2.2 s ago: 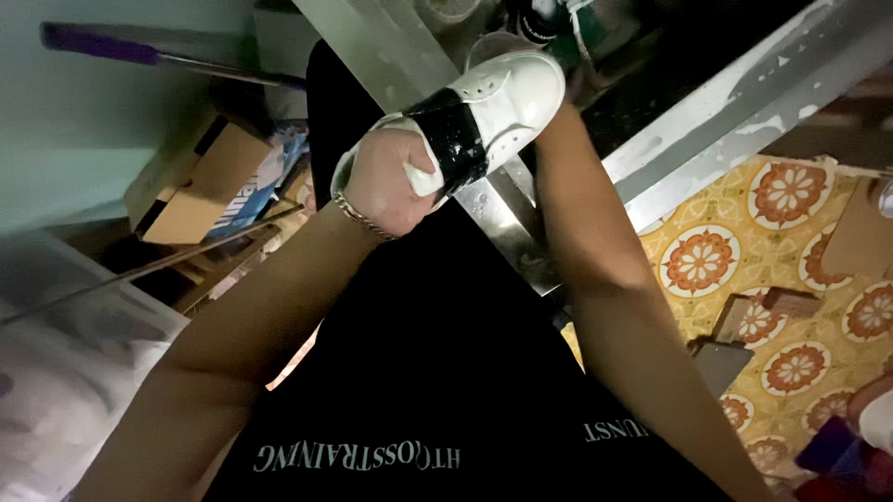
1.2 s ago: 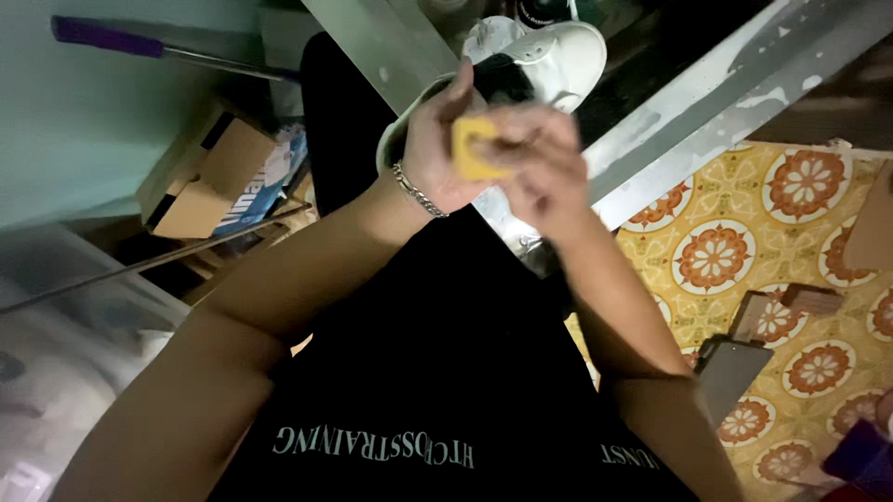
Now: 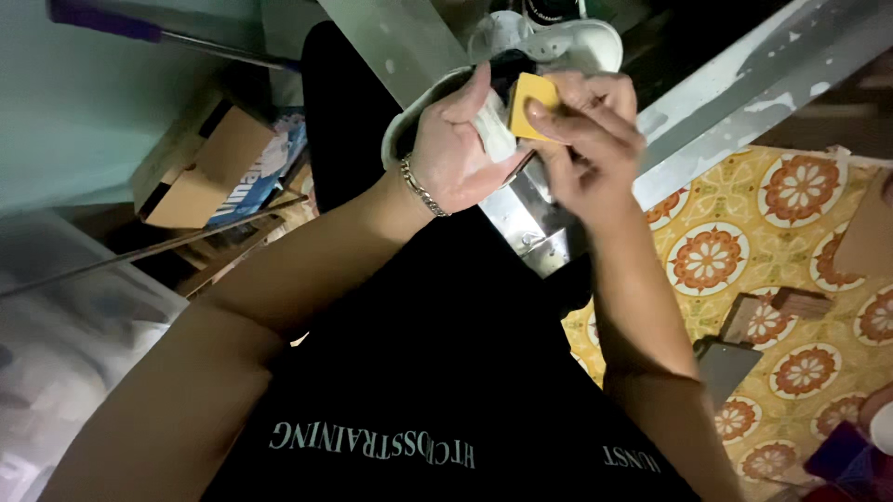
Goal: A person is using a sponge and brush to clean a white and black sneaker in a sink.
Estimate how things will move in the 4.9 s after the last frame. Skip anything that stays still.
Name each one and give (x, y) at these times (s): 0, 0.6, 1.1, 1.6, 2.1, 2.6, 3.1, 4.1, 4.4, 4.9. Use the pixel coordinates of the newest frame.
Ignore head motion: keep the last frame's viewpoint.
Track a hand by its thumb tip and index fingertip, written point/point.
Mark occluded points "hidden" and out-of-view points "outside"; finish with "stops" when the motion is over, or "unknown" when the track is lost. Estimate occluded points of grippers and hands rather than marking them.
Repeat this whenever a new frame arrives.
white sneaker with black strap: (502, 91) (506, 91) (504, 93) (507, 99) (496, 122) (501, 114) (509, 111) stops
yellow sponge: (534, 107) (485, 152) (643, 116) (499, 223) (521, 116) (542, 99) (632, 91) (573, 77) (570, 80) (569, 86)
left hand: (508, 109)/(516, 77) (476, 68)/(485, 119) (479, 60)/(524, 52) (480, 78)/(489, 117) (526, 153)/(545, 135) (530, 147)/(544, 109) (512, 129)/(516, 128) (515, 159)/(536, 84) (511, 161)/(500, 85) (513, 155)/(511, 72)
right hand: (526, 150)/(522, 133) (520, 157)/(506, 146) (604, 138)/(658, 97) (493, 242)/(493, 189) (519, 140)/(533, 104) (525, 119)/(539, 87) (622, 115)/(642, 93) (581, 97)/(588, 70) (566, 105)/(573, 85) (575, 112)/(574, 79)

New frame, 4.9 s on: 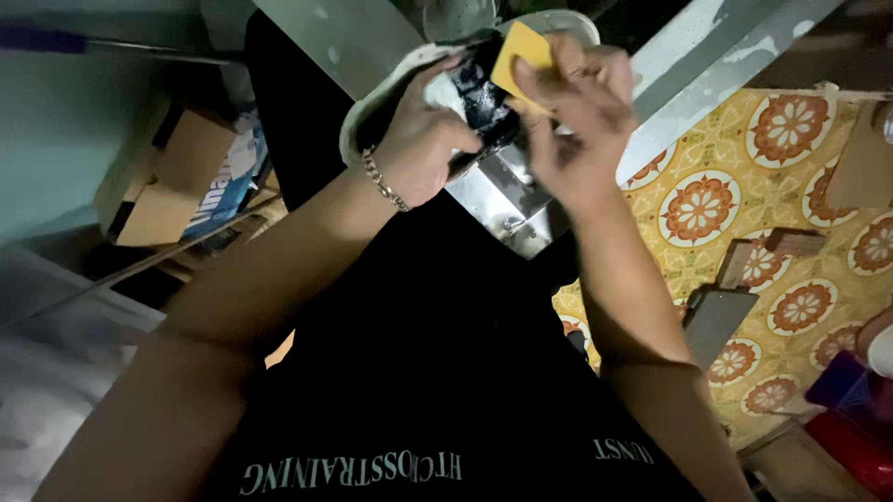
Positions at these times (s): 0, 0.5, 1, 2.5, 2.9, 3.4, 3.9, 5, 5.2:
yellow sponge: (525, 66) (549, 58) (583, 56) (579, 59) (517, 99) (519, 85) (696, 19) (545, 73) (584, 37)
left hand: (479, 143)/(467, 50) (488, 74)/(527, 57) (461, 112)/(485, 86) (450, 117)/(495, 82) (446, 115)/(490, 78) (453, 123)/(484, 99) (458, 111)/(477, 87) (460, 109)/(483, 91) (459, 109)/(487, 88)
right hand: (534, 94)/(530, 57) (548, 89)/(555, 70) (569, 90)/(572, 69) (554, 102)/(565, 92) (527, 121)/(526, 109) (529, 105)/(531, 94) (682, 35)/(694, 14) (578, 84)/(585, 93) (575, 68)/(578, 57)

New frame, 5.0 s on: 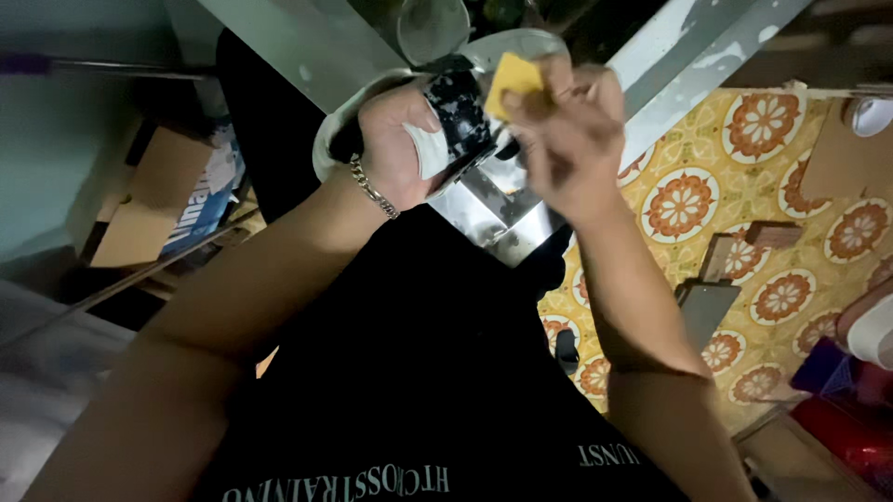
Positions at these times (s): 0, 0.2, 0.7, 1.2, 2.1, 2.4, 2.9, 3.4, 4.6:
white sneaker with black strap: (446, 112) (447, 109) (449, 120) (456, 138) (459, 150) (456, 150) (461, 145) (473, 131) (458, 47)
yellow sponge: (513, 86) (550, 52) (522, 60) (585, 42) (561, 128) (596, 115) (616, 118) (653, 112) (552, 70)
left hand: (432, 123)/(454, 104) (431, 123)/(458, 101) (439, 145)/(488, 89) (447, 176)/(491, 127) (477, 231)/(456, 229) (485, 232)/(456, 232) (482, 225)/(454, 231) (491, 225)/(457, 213) (346, 49)/(373, 8)
right hand: (547, 97)/(553, 106) (542, 82)/(545, 70) (518, 92)/(520, 86) (564, 78)/(575, 63) (568, 149)/(566, 151) (574, 151)/(573, 153) (584, 151)/(582, 157) (636, 133)/(651, 119) (500, 140)/(501, 85)

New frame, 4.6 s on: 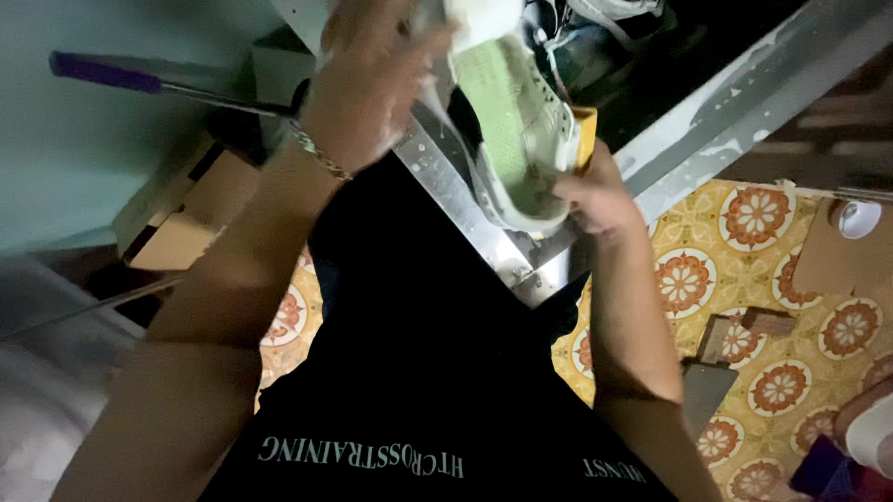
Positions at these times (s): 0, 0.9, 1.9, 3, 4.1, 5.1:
white sneaker with black strap: (509, 112) outside outside outside outside (544, 6)
yellow sponge: (585, 137) (573, 24) (573, 24) hidden hidden hidden
black scrubbing brush: hidden hidden hidden (528, 117) (536, 56) (570, 50)
left hand: (427, 101)/(459, 74) outside outside outside outside outside
right hand: (536, 187)/(540, 145) (563, 85)/(574, 61) (567, 74)/(590, 79) (543, 134)/(555, 142) (558, 108)/(561, 77) (575, 117)/(571, 62)

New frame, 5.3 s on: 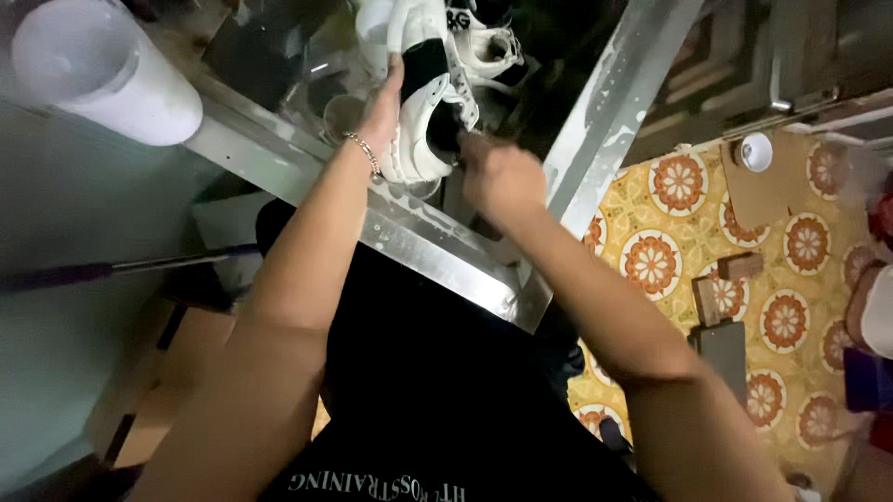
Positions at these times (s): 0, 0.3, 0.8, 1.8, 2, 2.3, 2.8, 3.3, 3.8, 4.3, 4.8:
white sneaker with black strap: (424, 84) (420, 84) (436, 109) (416, 66) (410, 62) (394, 50) (427, 74) (431, 90) (433, 92) (436, 96) (442, 100)
black scrubbing brush: (449, 132) (453, 98) (492, 102) (487, 133) (439, 168) (425, 174) (456, 128) (477, 109) (456, 153) (463, 154) (489, 138)
left hand: (395, 53)/(397, 67) (392, 55)/(395, 66) (408, 68)/(436, 94) (363, 51)/(394, 94) (352, 46)/(428, 62) (350, 47)/(404, 54) (387, 58)/(400, 58) (402, 70)/(411, 77) (406, 72)/(411, 71) (409, 72)/(420, 73) (429, 79)/(436, 63)
right hand: (475, 163)/(462, 134) (477, 147)/(471, 113) (438, 131)/(496, 89) (502, 143)/(511, 128) (433, 188)/(433, 187) (448, 186)/(440, 181) (497, 137)/(486, 111) (501, 118)/(501, 106) (481, 159)/(472, 145) (496, 155)/(491, 140) (510, 155)/(506, 144)

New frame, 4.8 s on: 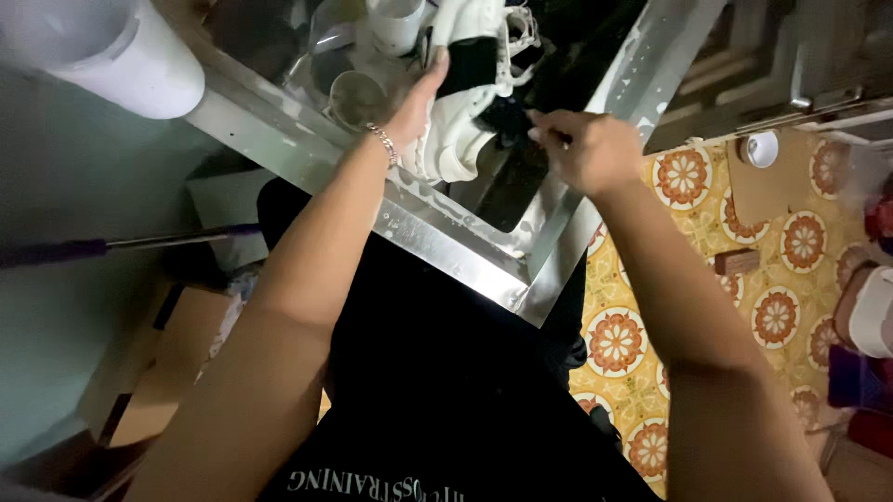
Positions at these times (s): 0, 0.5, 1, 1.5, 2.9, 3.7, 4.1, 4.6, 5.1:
white sneaker with black strap: (463, 78) (470, 86) (475, 87) (471, 82) (487, 120) (477, 113) (472, 110) (468, 116) (476, 107)
black scrubbing brush: (511, 121) (499, 148) (486, 162) (507, 134) (482, 200) (478, 202) (477, 181) (537, 109) (476, 187)
left hand: (452, 55)/(458, 38) (452, 58)/(432, 96) (456, 61)/(465, 80) (453, 56)/(451, 48) (468, 103)/(486, 74) unknown
right hand: (532, 141)/(528, 128) (516, 168)/(518, 162) (515, 169)/(511, 169) (534, 136)/(527, 141) (503, 211)/(502, 214) (500, 221)/(500, 233) (503, 189)/(498, 200) (522, 156)/(529, 164) (509, 180)/(507, 189)

